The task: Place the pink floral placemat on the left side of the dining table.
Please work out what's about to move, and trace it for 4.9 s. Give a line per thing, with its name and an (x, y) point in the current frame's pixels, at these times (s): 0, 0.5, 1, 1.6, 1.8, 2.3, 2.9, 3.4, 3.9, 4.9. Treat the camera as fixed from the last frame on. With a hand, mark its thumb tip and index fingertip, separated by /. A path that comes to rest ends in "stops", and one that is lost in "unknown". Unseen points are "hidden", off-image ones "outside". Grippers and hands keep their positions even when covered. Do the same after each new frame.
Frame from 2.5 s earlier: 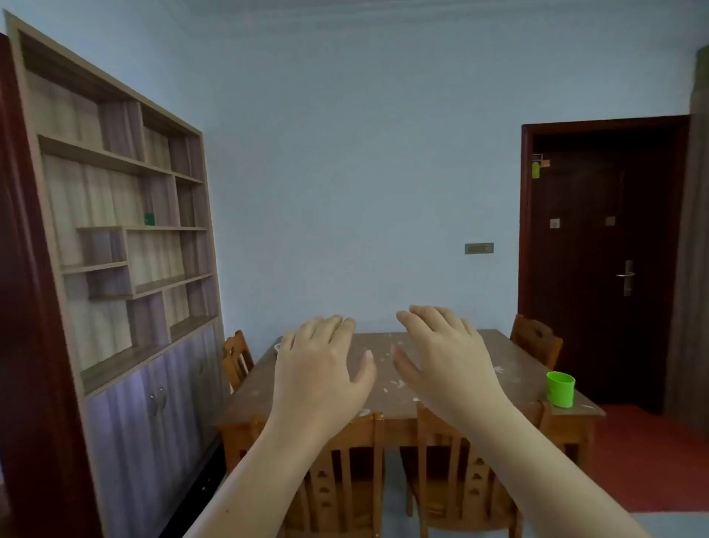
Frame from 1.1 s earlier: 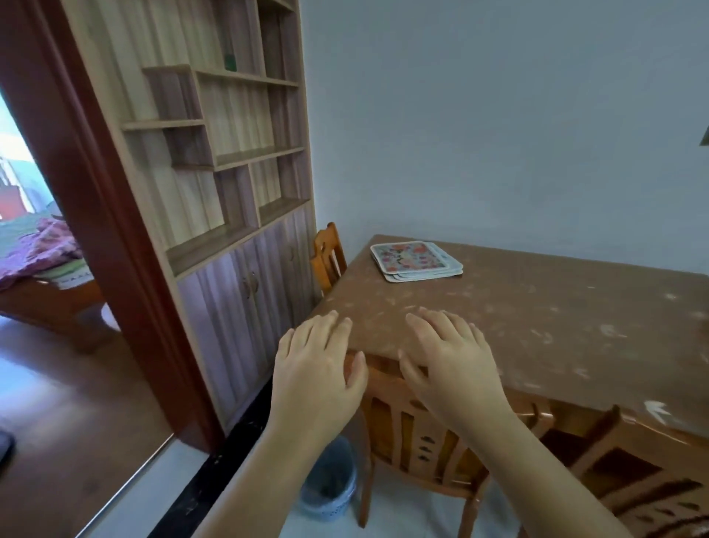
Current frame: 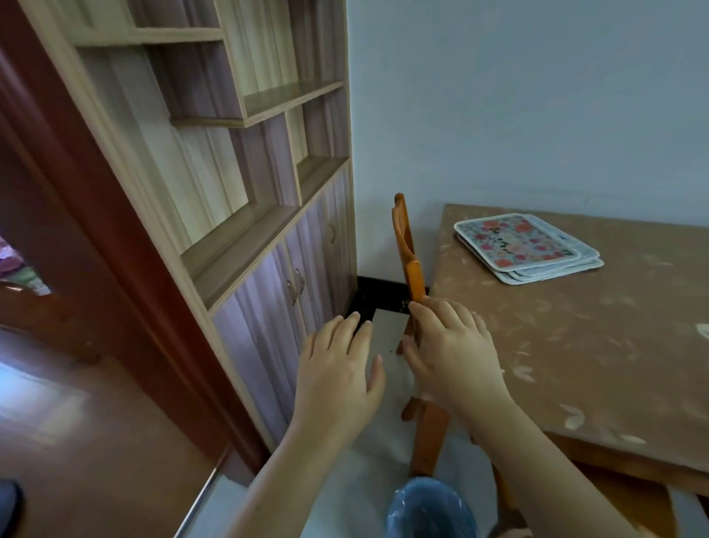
pink floral placemat: (514, 241) (514, 241) (514, 241) (514, 241) (514, 241) (514, 241) (514, 241) (509, 240) (503, 236) (470, 281)
left hand: (378, 356)/(366, 328) (398, 278)/(395, 261) (401, 240)/(403, 226) (431, 226)/(437, 216) (453, 224)/(458, 215) (478, 240)/(487, 234) (477, 257)/(487, 250) (480, 250)/(486, 246) (496, 234)/(497, 234) (453, 250)/(453, 247)
right hand: (405, 337)/(412, 308) (421, 272)/(429, 252) (420, 231)/(432, 220) (447, 232)/(461, 222) (467, 231)/(480, 224) (488, 248)/(499, 243) (485, 260)/(495, 255) (490, 252)/(495, 251) (498, 236)/(500, 238) (473, 268)/(472, 265)

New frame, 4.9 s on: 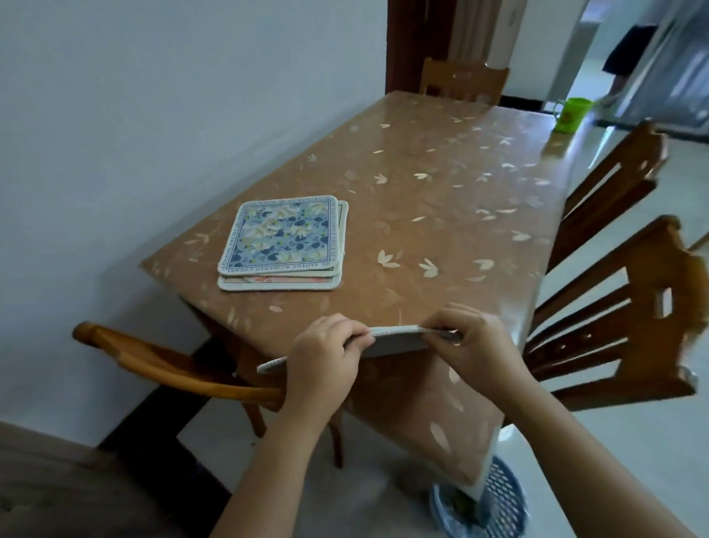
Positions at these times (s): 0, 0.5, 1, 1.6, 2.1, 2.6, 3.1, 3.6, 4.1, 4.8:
pink floral placemat: (382, 337) (539, 367) (627, 386) (563, 310) (521, 269) (423, 192) (431, 259) (428, 261) (431, 259) (442, 257)
left hand: (368, 338)/(366, 335) (567, 354)/(573, 357) (706, 351)/outside (599, 254)/(601, 254) (516, 216)/(537, 207) (448, 156)/(442, 156) (465, 299)/(463, 298) (478, 299)/(468, 295) (484, 297)/(472, 294) (493, 300)/(486, 291)
right hand: (425, 335)/(422, 333) (654, 353)/(644, 346) outside (640, 238)/(637, 237) (541, 188)/(543, 185) (467, 129)/(469, 126) (493, 261)/(494, 256) (487, 271)/(474, 266) (482, 286)/(476, 286) (500, 273)/(496, 274)

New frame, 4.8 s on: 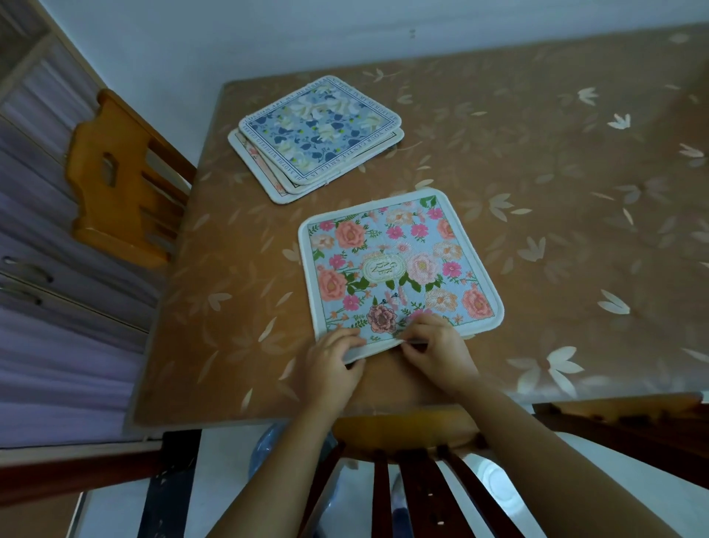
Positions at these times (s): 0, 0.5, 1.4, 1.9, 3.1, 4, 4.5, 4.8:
pink floral placemat: (393, 268) (410, 282) (431, 293) (440, 299) (377, 283) (387, 268) (388, 271) (389, 273)
left hand: (360, 356)/(365, 340) (394, 372)/(394, 366) (448, 378)/(444, 370) (434, 375)/(432, 368) (370, 216)/(367, 210) (367, 339)/(369, 336) (360, 362)/(359, 352) (364, 358)/(360, 349)
right hand: (406, 343)/(401, 340) (434, 369)/(434, 359) (474, 386)/(478, 380) (507, 382)/(513, 377) (475, 213)/(477, 212) (439, 333)/(438, 327) (449, 349)/(446, 341) (450, 353)/(449, 342)

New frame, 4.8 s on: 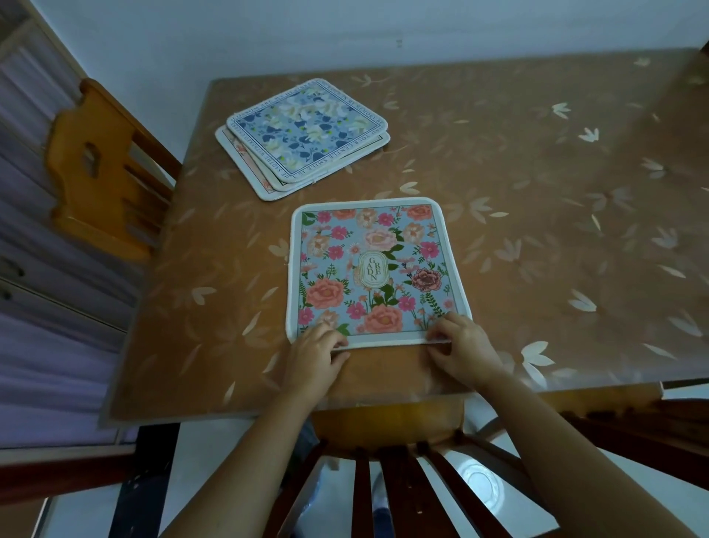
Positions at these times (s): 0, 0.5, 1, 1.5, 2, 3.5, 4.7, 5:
pink floral placemat: (373, 270) (376, 287) stops
left hand: (348, 351)/(344, 343) (349, 373)/(346, 371) (344, 375)/(335, 372) (345, 377)/(334, 374) (349, 374)/(332, 346) (341, 272)/(326, 242) (324, 364)/(311, 335) (200, 407)/(200, 369)
right hand: (430, 346)/(430, 336) (437, 367)/(438, 360) (436, 369)/(448, 360) (439, 370)/(450, 364) (435, 375)/(442, 354) (404, 272)/(411, 240) (356, 350)/(368, 310) (245, 374)/(258, 321)

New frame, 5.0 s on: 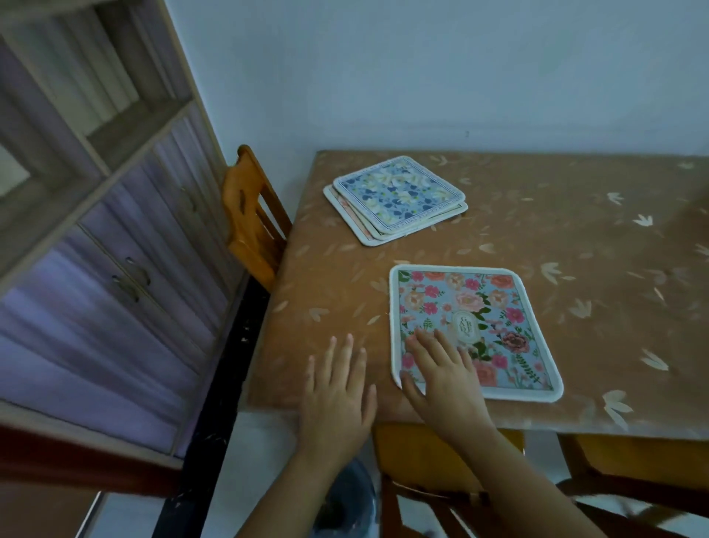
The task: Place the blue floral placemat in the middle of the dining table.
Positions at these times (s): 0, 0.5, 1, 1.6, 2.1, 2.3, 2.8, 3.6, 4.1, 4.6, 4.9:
blue floral placemat: (399, 192) (399, 192) (399, 192) (399, 192) (399, 192) (399, 192) (399, 192) (399, 192) (397, 189) (382, 177) (367, 175)
left hand: (371, 386)/(358, 361) (145, 409)/(152, 376) (131, 320)/(139, 303) (211, 211)/(218, 200) (267, 169)/(274, 158) (289, 171)/(296, 161) (342, 195)/(350, 187) (357, 208)/(367, 196) (357, 203)/(363, 198) (358, 178)/(359, 176) (343, 164)/(346, 162)
right hand: (399, 368)/(406, 330) (178, 401)/(186, 351) (158, 315)/(174, 283) (231, 208)/(246, 185) (284, 180)/(300, 164) (302, 186)/(319, 174) (356, 204)/(369, 197) (364, 217)/(377, 212) (367, 209)/(378, 206) (365, 186)/(368, 185) (351, 173)/(354, 171)

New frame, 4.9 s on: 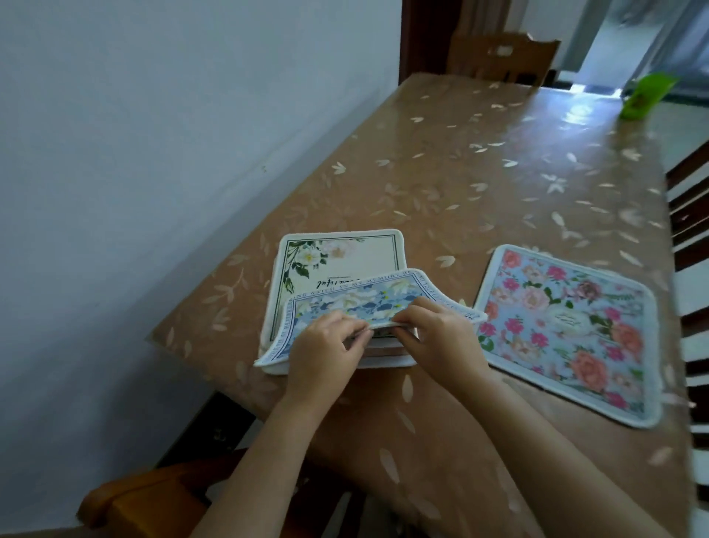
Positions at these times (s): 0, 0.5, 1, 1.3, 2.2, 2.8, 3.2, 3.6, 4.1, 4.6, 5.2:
blue floral placemat: (363, 305) (470, 400) outside outside outside outside outside outside outside outside (586, 55)
left hand: (370, 330)/(366, 323) (467, 417)/(467, 401) outside outside outside outside outside outside outside outside (640, 15)/(637, 18)
right hand: (393, 328)/(397, 322) (505, 426)/(509, 420) outside outside outside outside outside outside outside outside (632, 17)/(634, 14)

